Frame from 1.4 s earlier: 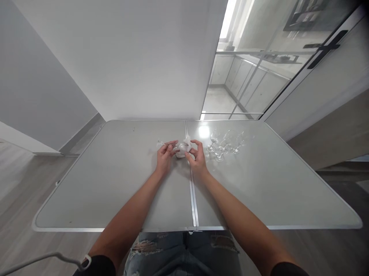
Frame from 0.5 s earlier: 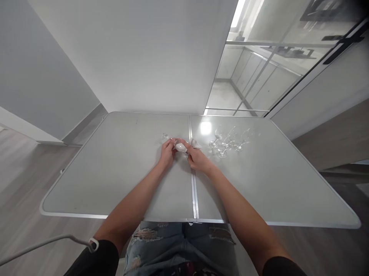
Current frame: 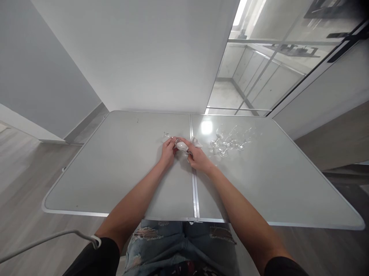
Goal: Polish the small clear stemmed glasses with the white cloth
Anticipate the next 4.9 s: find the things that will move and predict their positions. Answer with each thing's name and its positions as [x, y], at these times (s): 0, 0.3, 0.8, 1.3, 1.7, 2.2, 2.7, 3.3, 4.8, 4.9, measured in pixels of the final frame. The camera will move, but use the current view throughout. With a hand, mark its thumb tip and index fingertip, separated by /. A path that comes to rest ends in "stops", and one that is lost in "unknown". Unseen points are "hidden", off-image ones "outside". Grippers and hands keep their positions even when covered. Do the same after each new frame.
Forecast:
white cloth: [183, 146] [186, 148] [184, 146] [187, 144] [186, 144] [185, 145] [187, 147] [191, 145] [198, 149] [197, 149]
small clear stemmed glass: [177, 143] [177, 142] [177, 143] [179, 142] [179, 142] [179, 143] [179, 142] [180, 144] [187, 143] [187, 143]
left hand: [176, 137]/[179, 141] [175, 137]/[180, 138] [175, 137]/[179, 139] [177, 138]/[182, 139] [176, 137]/[181, 138] [176, 137]/[181, 138] [175, 138]/[178, 138] [173, 136]/[170, 136] [181, 138]/[180, 145] [182, 139]/[179, 146]
right hand: [191, 157]/[181, 139] [189, 156]/[189, 133] [188, 156]/[180, 140] [190, 154]/[189, 134] [189, 154]/[187, 135] [189, 155]/[183, 139] [190, 156]/[188, 135] [190, 150]/[189, 141] [202, 142]/[199, 132] [207, 140]/[201, 131]

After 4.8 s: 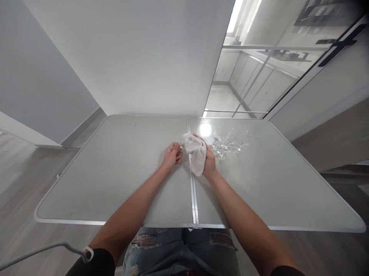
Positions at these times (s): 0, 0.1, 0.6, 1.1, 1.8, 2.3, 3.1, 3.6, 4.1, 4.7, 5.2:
white cloth: [195, 153] [194, 153] [195, 144] [195, 151] [194, 148] [194, 152] [190, 147] [194, 142] [183, 151] [183, 159] [182, 156]
small clear stemmed glass: [184, 146] [184, 147] [187, 149] hidden hidden hidden [195, 142] [187, 146] [177, 150] stops
left hand: [179, 142]/[177, 149] [179, 143]/[177, 149] [189, 154]/[186, 151] [191, 162]/[188, 164] [188, 162]/[187, 164] [190, 162]/[187, 166] [190, 158]/[189, 159] [184, 153]/[187, 155] [174, 143]/[178, 139] [183, 149]/[177, 142] [182, 147]/[177, 141]
right hand: [200, 146]/[197, 136] [205, 144]/[199, 135] [195, 147]/[199, 140] [199, 147]/[197, 145] [196, 146]/[199, 142] [199, 146]/[195, 144] [188, 148]/[190, 144] [195, 144]/[192, 144] [186, 147]/[182, 151] [181, 161]/[180, 151] [180, 158]/[182, 152]

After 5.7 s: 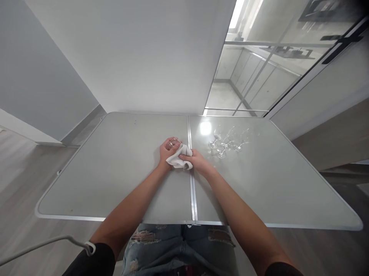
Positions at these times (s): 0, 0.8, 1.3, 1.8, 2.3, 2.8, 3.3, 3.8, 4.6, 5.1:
white cloth: [180, 158] [181, 155] [180, 158] [184, 153] [190, 146] stops
small clear stemmed glass: [174, 145] [174, 146] [174, 145] [172, 144] [173, 142] [168, 146] [167, 145] [166, 143] [170, 144] [170, 143]
left hand: [180, 143]/[177, 140] [180, 144]/[176, 139] [179, 144]/[176, 140] [173, 142]/[174, 139] [176, 143]/[170, 134] [182, 144]/[179, 144] [182, 144]/[178, 144] [179, 143]/[176, 143] [184, 147]/[181, 146] [184, 147]/[181, 146]
right hand: [179, 155]/[180, 158] [182, 158]/[183, 154] [179, 157]/[180, 156] [187, 145]/[186, 148] [187, 143]/[185, 142] stops

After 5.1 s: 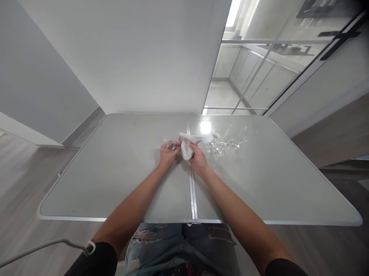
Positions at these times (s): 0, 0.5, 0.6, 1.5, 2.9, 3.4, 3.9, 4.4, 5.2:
white cloth: [187, 146] [186, 147] [186, 147] [192, 171] [216, 166] [163, 158] [164, 156] [221, 164] [217, 154]
small clear stemmed glass: [170, 144] [168, 144] [169, 143] [140, 136] [145, 138] stops
small clear stemmed glass: [220, 148] [220, 148] [220, 148] [220, 148] [223, 146] [167, 139] [163, 138] stops
left hand: [183, 147]/[180, 146] [182, 147]/[180, 146] [181, 146]/[178, 145] [151, 139]/[148, 139] [175, 155]/[177, 156] [182, 159]/[185, 161] [178, 157]/[183, 159] [186, 156]/[190, 157] [217, 141]/[216, 138]
right hand: [190, 144]/[184, 141] [188, 146]/[184, 143] [186, 148]/[183, 145] [183, 155]/[184, 158] [218, 151]/[220, 150] [168, 148]/[172, 155] [159, 143]/[163, 143] [224, 149]/[228, 148] [225, 142]/[224, 142]

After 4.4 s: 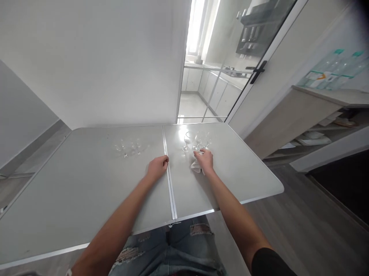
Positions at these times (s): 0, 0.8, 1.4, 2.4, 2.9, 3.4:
white cloth: [195, 166] [191, 157] [171, 173] [170, 180] [202, 156] [173, 175]
small clear stemmed glass: [187, 142] [188, 141] [121, 160] [120, 161] [118, 161] [122, 158]
small clear stemmed glass: [197, 141] [200, 143] [174, 151] [135, 161] stops
small clear stemmed glass: [207, 141] [207, 141] [207, 141] [207, 141] [208, 143] [176, 154]
left hand: [164, 163]/[168, 163] [190, 146]/[189, 144] [126, 164]/[126, 163] [125, 165]/[121, 161] [123, 165]/[118, 162] [123, 165]/[121, 163]
right hand: [196, 152]/[200, 151] [197, 146]/[196, 146] [167, 156]/[166, 157] [162, 166]/[165, 167] [202, 145]/[207, 144] [170, 160]/[169, 162]

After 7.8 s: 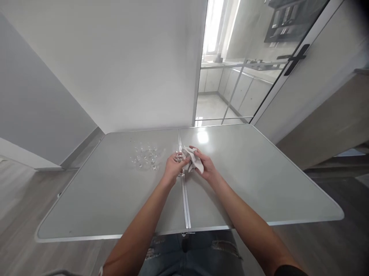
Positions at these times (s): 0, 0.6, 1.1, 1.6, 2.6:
small clear stemmed glass: [179, 159] [174, 150] [174, 144] [183, 152] [186, 158]
left hand: [189, 156]/[182, 155] [185, 152]/[180, 150] [183, 147]/[178, 146] [186, 159]/[182, 150] [186, 163]/[182, 157]
right hand: [195, 151]/[191, 147] [198, 151]/[200, 153] [213, 144]/[200, 150] unknown

